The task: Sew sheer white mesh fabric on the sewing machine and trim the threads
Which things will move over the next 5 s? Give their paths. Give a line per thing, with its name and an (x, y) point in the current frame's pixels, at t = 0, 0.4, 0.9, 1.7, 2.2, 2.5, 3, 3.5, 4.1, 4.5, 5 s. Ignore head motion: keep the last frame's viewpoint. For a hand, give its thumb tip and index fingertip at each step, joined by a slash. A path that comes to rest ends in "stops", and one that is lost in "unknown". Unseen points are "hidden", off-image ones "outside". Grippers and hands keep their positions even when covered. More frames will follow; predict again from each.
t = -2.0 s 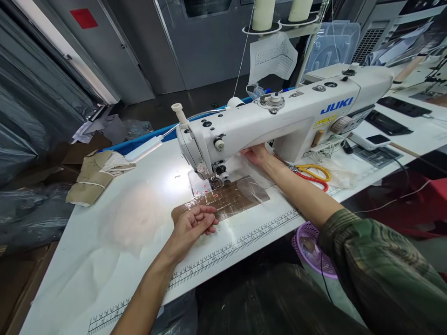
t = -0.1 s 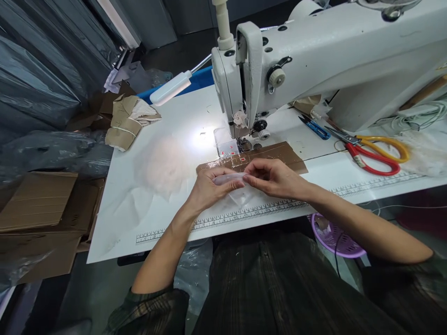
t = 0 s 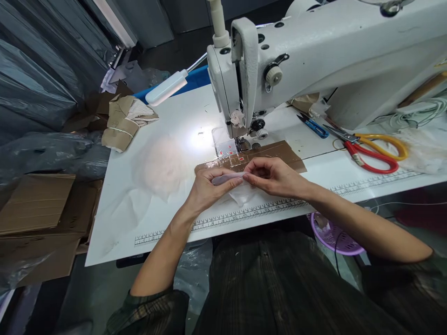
sheer white mesh piece: (239, 188) (243, 193) (241, 195) (239, 188) (224, 174) (222, 175) (232, 186) (235, 181) (228, 175) (233, 186) (231, 187)
left hand: (244, 181)/(239, 181) (243, 181)/(243, 183) (245, 184)/(241, 190) (246, 188)/(241, 182) (224, 187)/(225, 190) (222, 196)/(222, 174) (243, 202)/(237, 170) (233, 185)/(232, 175) (229, 181)/(225, 170) (234, 186)/(238, 183) (245, 201)/(244, 188)
right hand: (242, 180)/(246, 182) (244, 179)/(244, 177) (243, 182)/(243, 183) (242, 180)/(247, 178) (268, 169)/(272, 167) (270, 174)/(274, 172) (236, 182)/(250, 194) (248, 184)/(252, 188) (313, 230)/(320, 238) (246, 211)/(241, 193) (257, 198)/(260, 200)

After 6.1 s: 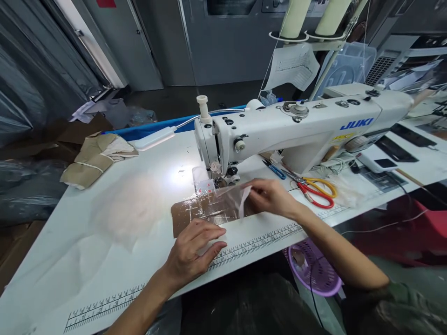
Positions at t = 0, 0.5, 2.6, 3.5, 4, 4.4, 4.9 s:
sheer white mesh piece: hidden hidden hidden (132, 217) (127, 217) (131, 215) (208, 220)
blue thread snips: (275, 170) hidden (287, 187) (298, 192) stops
left hand: (223, 243)/(227, 236) (220, 235)/(227, 234) (160, 243)/(169, 229) (124, 217)/(129, 217) (115, 214)/(119, 209) (113, 211)/(121, 214) (199, 212)/(200, 207)
right hand: (246, 194)/(239, 196) (265, 162)/(255, 160) (290, 204)/(286, 188) unknown

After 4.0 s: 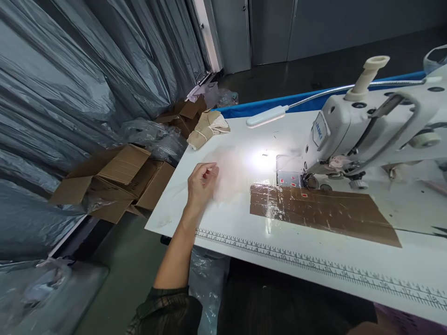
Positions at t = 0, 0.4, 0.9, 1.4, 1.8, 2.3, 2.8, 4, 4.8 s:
sheer white mesh piece: (223, 177) (226, 176) (293, 211) (284, 205) (283, 206) (286, 210) (294, 224) (291, 203) (299, 218)
left hand: (218, 171)/(219, 169) (219, 169)/(220, 173) (286, 198)/(285, 195) unknown

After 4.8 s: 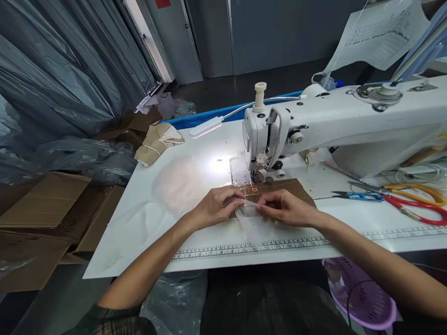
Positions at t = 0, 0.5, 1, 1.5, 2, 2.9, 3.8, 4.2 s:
sheer white mesh piece: (250, 212) (240, 197) (238, 198) (240, 199) (240, 198) (241, 197) (241, 199) (241, 201)
left hand: (244, 203)/(245, 201) (241, 173)/(235, 171) (217, 167)/(215, 172) (219, 173)/(223, 150) (223, 165)/(217, 169) (229, 171)/(225, 158) (229, 177)/(224, 170) (216, 151)/(209, 155)
right hand: (254, 209)/(260, 218) (256, 201)/(259, 195) (264, 171)/(268, 175) (269, 178)/(269, 181) (267, 176)/(265, 179) stops

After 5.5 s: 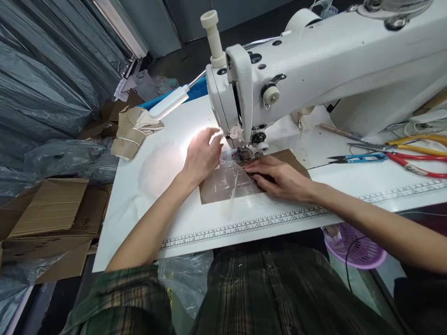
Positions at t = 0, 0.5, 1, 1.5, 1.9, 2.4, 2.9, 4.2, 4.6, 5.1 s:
left hand: (223, 146)/(227, 144) (234, 186)/(234, 184) (237, 193)/(242, 195) (231, 185)/(233, 191) (235, 190)/(239, 191) (238, 194)/(240, 195) (241, 194)/(241, 194) (237, 193)/(236, 178) (236, 192)/(234, 179) (239, 190)/(237, 173)
right hand: (255, 181)/(240, 175) (250, 175)/(236, 173) (253, 181)/(240, 180) (253, 183)/(238, 182) (254, 178)/(239, 176) (251, 181)/(239, 177) (257, 181)/(241, 180) (257, 188)/(244, 189) stops

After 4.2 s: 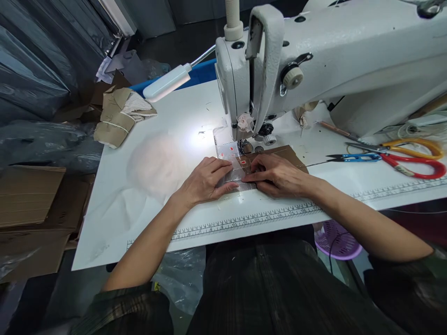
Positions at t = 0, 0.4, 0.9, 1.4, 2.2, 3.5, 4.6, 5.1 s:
sheer white mesh piece: (236, 173) (236, 173) (237, 171) (238, 162) (236, 155) (239, 161) stops
left hand: (237, 188)/(235, 172) (235, 187)/(233, 173) (239, 184)/(237, 166) (240, 171)/(240, 160) (238, 164)/(240, 153) (236, 179)/(241, 175) (236, 173)/(238, 176) (237, 177)/(241, 176)
right hand: (257, 183)/(243, 184) (256, 182)/(242, 183) (256, 182)/(241, 182) (256, 176)/(240, 174) (254, 170)/(241, 167) stops

